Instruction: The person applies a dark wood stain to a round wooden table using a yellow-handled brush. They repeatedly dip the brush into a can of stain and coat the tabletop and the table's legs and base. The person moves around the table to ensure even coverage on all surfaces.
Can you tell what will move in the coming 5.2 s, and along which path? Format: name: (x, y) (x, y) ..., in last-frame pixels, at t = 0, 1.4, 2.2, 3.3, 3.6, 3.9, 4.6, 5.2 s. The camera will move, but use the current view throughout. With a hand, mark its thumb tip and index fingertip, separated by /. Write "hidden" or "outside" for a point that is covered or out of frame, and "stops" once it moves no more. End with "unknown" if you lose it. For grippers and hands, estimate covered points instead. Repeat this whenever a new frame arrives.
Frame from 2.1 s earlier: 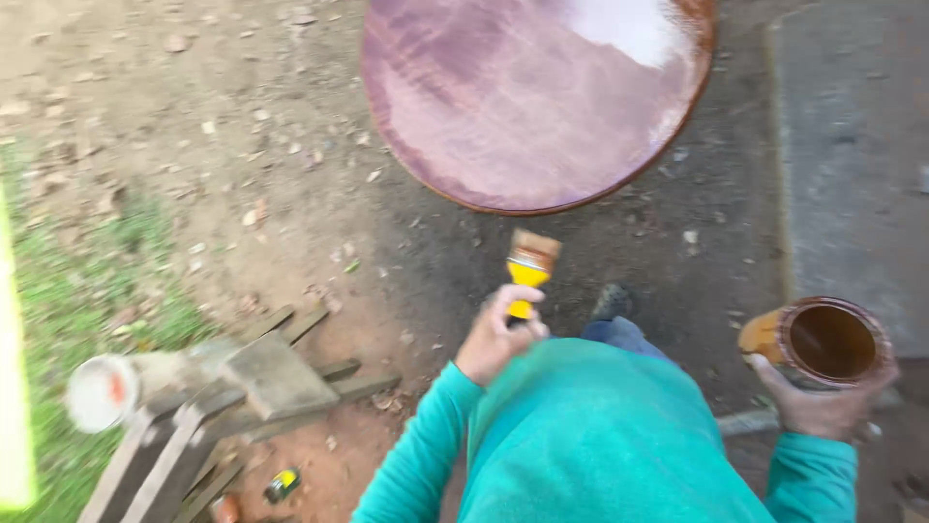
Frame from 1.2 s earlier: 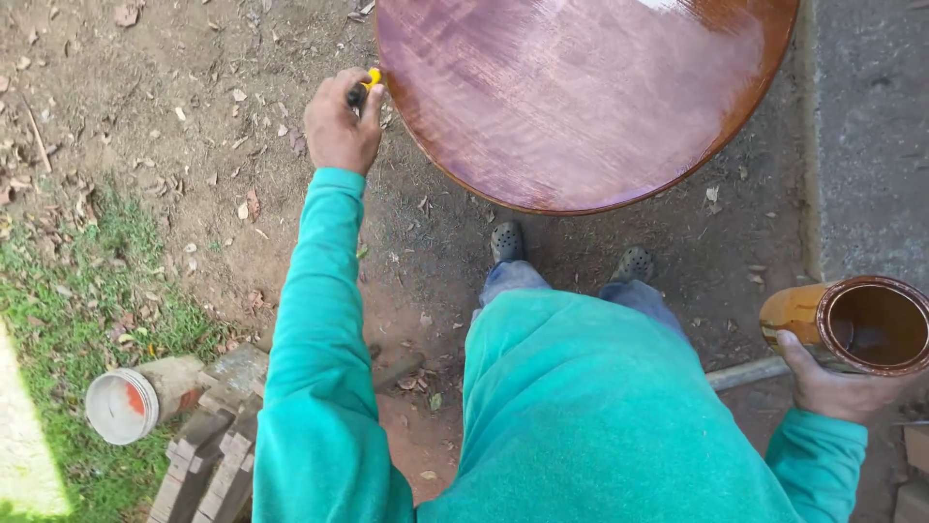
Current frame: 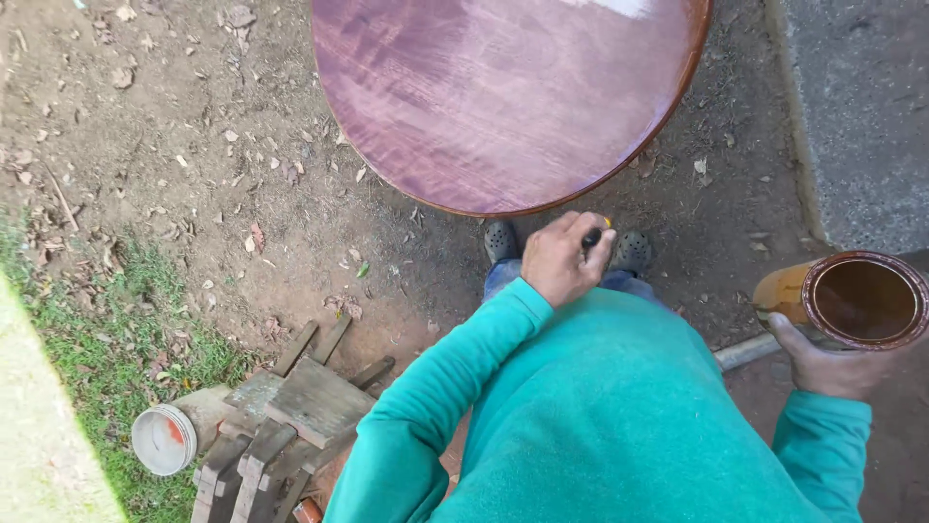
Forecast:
yellow-handled paintbrush: (598, 231) (740, 261) (629, 225) (521, 125) (445, 92) (535, 137) (377, 60) (418, 117)
open can of wood stain: (843, 299) (728, 258) (694, 230) (838, 262) (853, 273) (835, 298) (788, 298) (711, 323)
left hand: (596, 232)/(594, 221) (726, 278)/(744, 251) (619, 229)/(615, 218) (513, 123)/(501, 111) (453, 90)/(440, 83) (528, 165)/(547, 132) (379, 56)/(368, 49) (421, 114)/(416, 106)
right hand: (780, 319)/(908, 294) (700, 262)/(769, 221) (662, 255)/(738, 190) (767, 281)/(901, 242) (784, 289)/(904, 256) (778, 314)/(854, 282) (753, 321)/(777, 296) (677, 341)/(699, 323)

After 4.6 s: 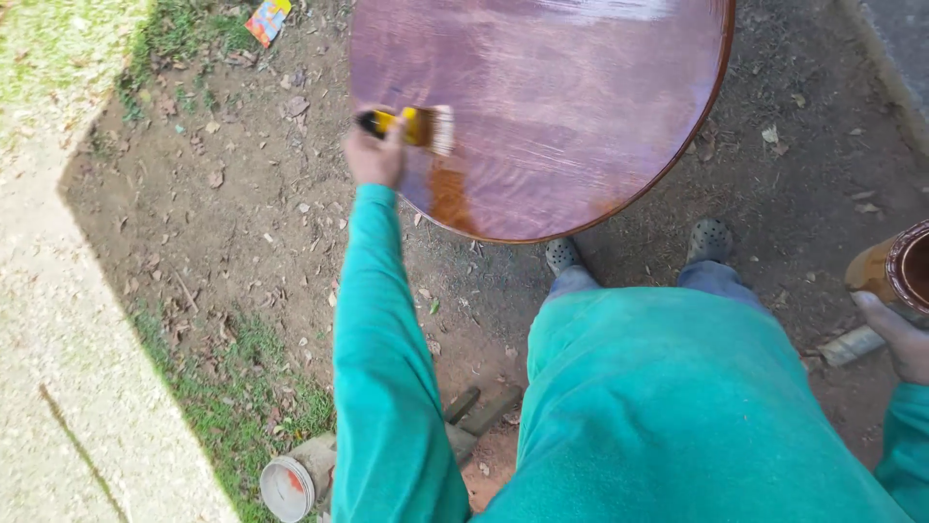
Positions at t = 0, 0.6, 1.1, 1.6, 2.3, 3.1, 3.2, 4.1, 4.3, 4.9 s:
yellow-handled paintbrush: (406, 125) (450, 166) (496, 208) (472, 194) (394, 117) (655, 118) (603, 112) (611, 93) (749, 102) (630, 75)
open can of wood stain: (900, 269) (804, 312) (778, 311) (785, 316) (871, 291) outside outside outside outside outside
left hand: (407, 122)/(397, 118) (452, 163)/(446, 157) (488, 214)/(483, 204) (495, 210)/(482, 190) (395, 112)/(379, 105) (657, 123)/(652, 120) (605, 114)/(600, 113) (633, 115)/(635, 87) (749, 115)/(750, 86) (621, 74)/(607, 71)
right hand: (861, 301)/(886, 268) (768, 337)/(790, 314) (747, 339)/(768, 311) (749, 339)/(774, 314) (824, 322)/(856, 288) (896, 279)/outside (910, 276)/outside (890, 306)/(928, 284) (895, 303)/outside (900, 291)/outside

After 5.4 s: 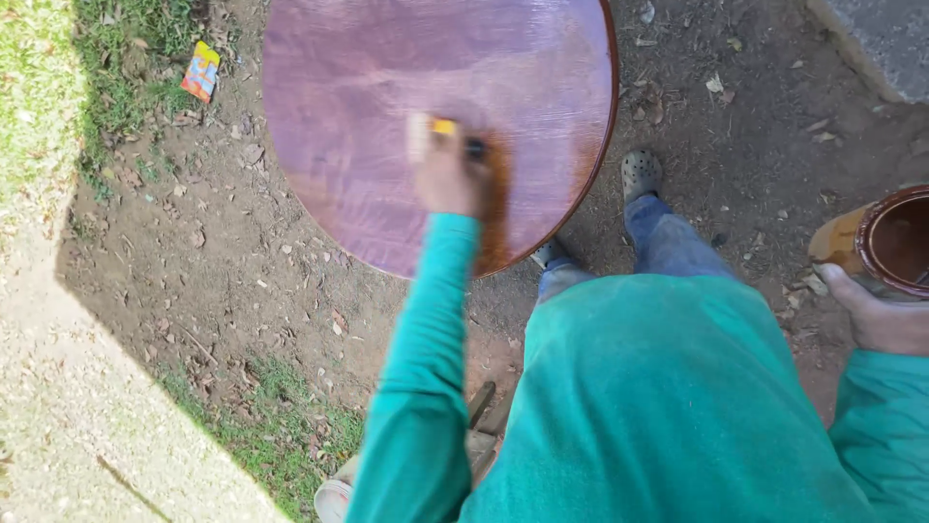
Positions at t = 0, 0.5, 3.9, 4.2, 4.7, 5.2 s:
yellow-handled paintbrush: (444, 134) (566, 116) (417, 330) (512, 213) (397, 120) (702, 100)
open can of wood stain: (880, 243) (910, 228) (860, 158) (878, 141) (918, 141) (795, 113)
left hand: (468, 156)/(463, 124) (579, 139)/(574, 122) (435, 345)/(432, 334) (516, 223)/(505, 215) (427, 132)/(412, 111) (713, 121)/(701, 102)
right hand: (830, 268)/(885, 231) (849, 257)/(910, 210) (826, 206)/(842, 154) (841, 204)/(876, 141) (857, 188)/(920, 104) (764, 162)/(817, 56)

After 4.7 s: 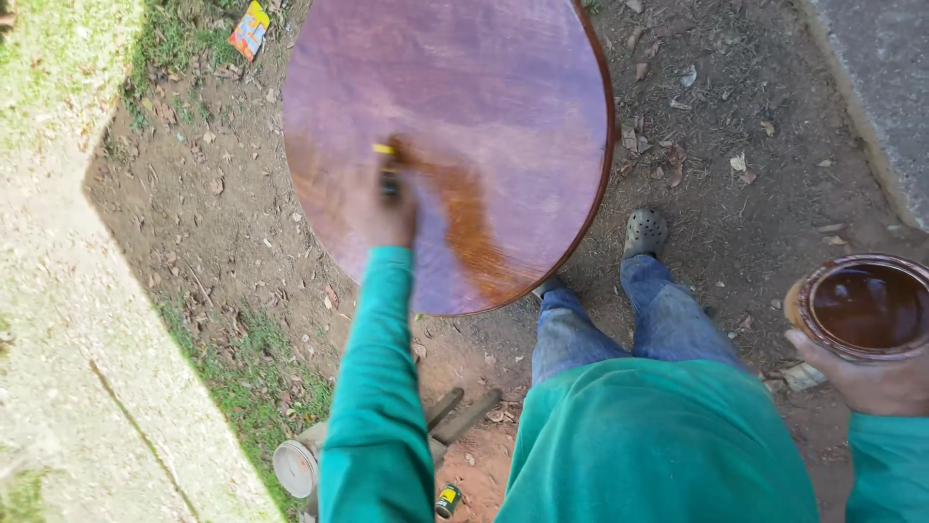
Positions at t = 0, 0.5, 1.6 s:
yellow-handled paintbrush: (386, 163) (624, 253) (603, 277)
open can of wood stain: (862, 308) (744, 258) (689, 255)
left hand: (414, 178)/(401, 159) (630, 275)/(623, 256) (605, 286)/(597, 277)
right hand: (800, 333)/(872, 275) (708, 293)/(773, 214) (662, 277)/(723, 206)

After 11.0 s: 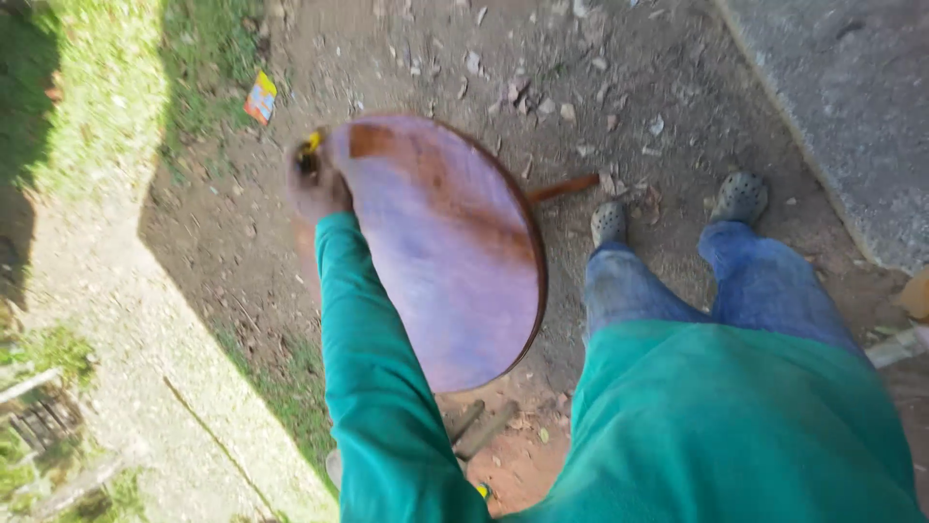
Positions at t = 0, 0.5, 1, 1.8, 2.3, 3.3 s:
yellow-handled paintbrush: (311, 150) (536, 203) (309, 67) (658, 287) (714, 395) outside
left hand: (319, 146)/(306, 141) (542, 204)/(536, 196) (309, 85)/(304, 79) (667, 291)/(651, 282) (729, 401)/(713, 392) outside

